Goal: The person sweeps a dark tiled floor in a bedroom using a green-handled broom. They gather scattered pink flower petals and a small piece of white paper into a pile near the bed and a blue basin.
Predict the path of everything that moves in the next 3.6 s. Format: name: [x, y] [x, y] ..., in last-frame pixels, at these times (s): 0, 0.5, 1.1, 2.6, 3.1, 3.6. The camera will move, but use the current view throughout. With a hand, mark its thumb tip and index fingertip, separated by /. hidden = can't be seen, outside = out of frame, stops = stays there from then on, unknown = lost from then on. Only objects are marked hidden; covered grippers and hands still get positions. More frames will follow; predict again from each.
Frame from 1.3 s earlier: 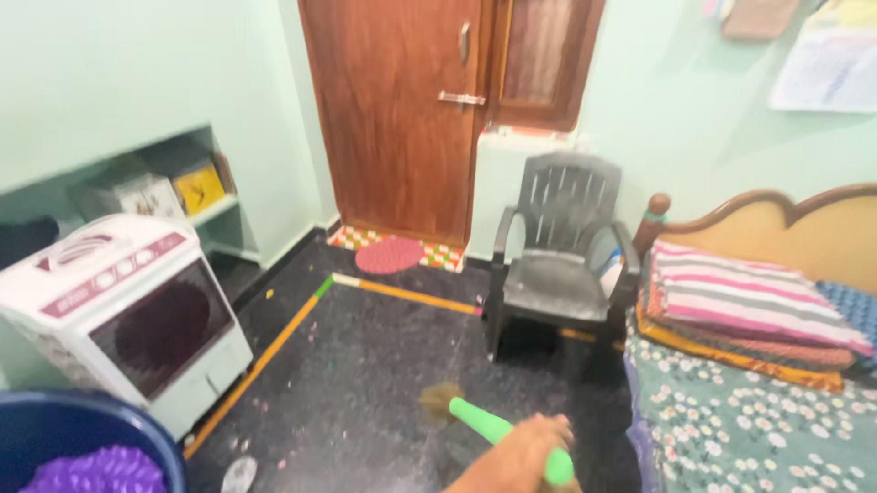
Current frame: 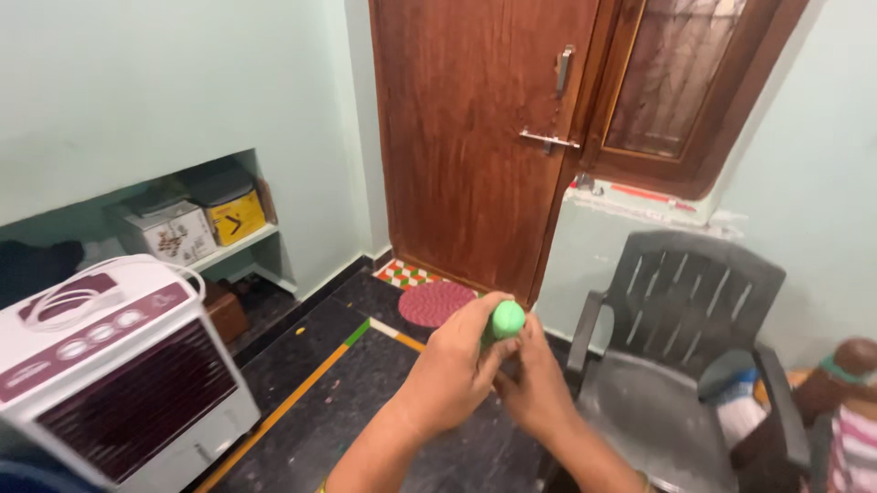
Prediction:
green-handled broom: [502, 338] [517, 279] [504, 204] [538, 194] stops
left hand: [509, 351]/[503, 302] [523, 237]/[521, 213] [506, 185]/[508, 162] [560, 213]/[562, 199] [537, 162]/[539, 142] [465, 139]/[452, 109]
right hand: [490, 374]/[498, 334] [512, 268]/[515, 239] [510, 203]/[513, 187] [569, 209]/[574, 202] [543, 169]/[550, 150] [462, 141]/[465, 111]

